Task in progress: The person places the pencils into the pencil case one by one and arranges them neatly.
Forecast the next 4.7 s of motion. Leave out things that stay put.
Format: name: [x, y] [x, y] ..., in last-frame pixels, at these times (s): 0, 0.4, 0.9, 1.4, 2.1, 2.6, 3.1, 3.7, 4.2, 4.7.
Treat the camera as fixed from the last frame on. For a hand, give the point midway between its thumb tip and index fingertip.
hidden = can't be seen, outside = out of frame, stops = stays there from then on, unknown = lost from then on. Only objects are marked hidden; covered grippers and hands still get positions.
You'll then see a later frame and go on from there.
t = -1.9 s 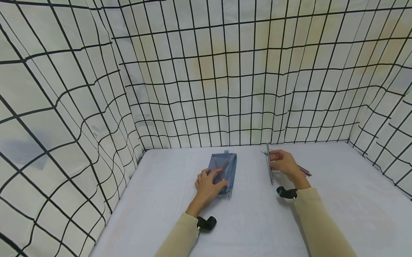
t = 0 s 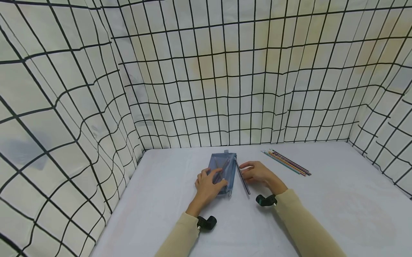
dark pencil: [243, 177] [241, 179] [238, 177] [233, 176] [230, 175] [229, 175] hidden hidden hidden hidden
right hand: [233, 171] [231, 172] [229, 172] [225, 171] [223, 168] [222, 168] [221, 168] [236, 164] [257, 159] [269, 158]

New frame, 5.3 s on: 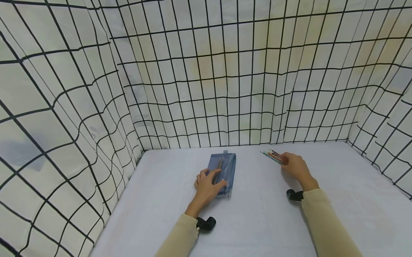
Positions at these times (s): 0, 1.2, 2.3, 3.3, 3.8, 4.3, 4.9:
light teal pencil: [280, 163] [280, 166] [278, 161] [274, 159] [269, 162] [258, 166] [251, 171]
right hand: [273, 162] [273, 165] [270, 160] [266, 156] [261, 157] [250, 161] [243, 168]

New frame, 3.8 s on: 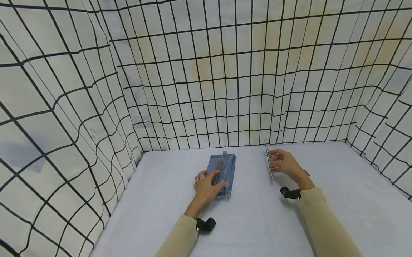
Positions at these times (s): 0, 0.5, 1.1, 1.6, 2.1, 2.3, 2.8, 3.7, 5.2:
light teal pencil: [268, 163] [257, 166] [250, 171] [243, 176] [239, 178] [235, 178] [230, 177] hidden hidden
right hand: [261, 158] [249, 162] [242, 168] [236, 173] [230, 174] [227, 173] [223, 171] [222, 172] [256, 159]

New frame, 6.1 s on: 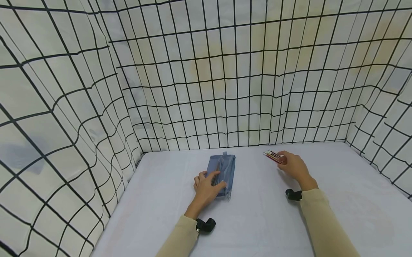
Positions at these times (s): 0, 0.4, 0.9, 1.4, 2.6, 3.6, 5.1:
red pencil: [282, 164] [282, 164] [282, 167] [281, 167] [275, 160] [267, 163] [246, 176]
right hand: [269, 159] [272, 161] [273, 164] [273, 163] [265, 156] [258, 156] [237, 170]

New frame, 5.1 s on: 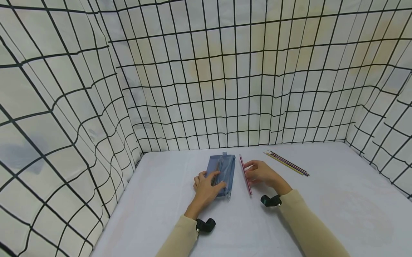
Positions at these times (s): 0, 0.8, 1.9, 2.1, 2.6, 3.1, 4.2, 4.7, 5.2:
red pencil: [246, 176] [238, 179] [231, 178] [231, 179] hidden hidden hidden hidden hidden
right hand: [237, 170] [230, 174] [224, 170] [224, 170] [222, 171] [229, 167] [264, 157] [272, 159] [274, 161]

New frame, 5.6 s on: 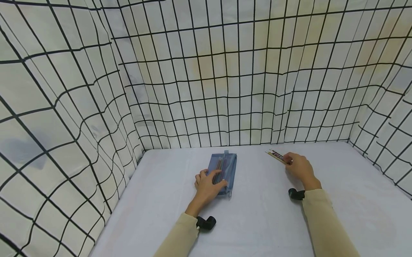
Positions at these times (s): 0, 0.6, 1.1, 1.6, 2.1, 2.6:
right hand: [276, 162] [276, 163] [275, 162] [273, 160] [271, 160] [268, 159]

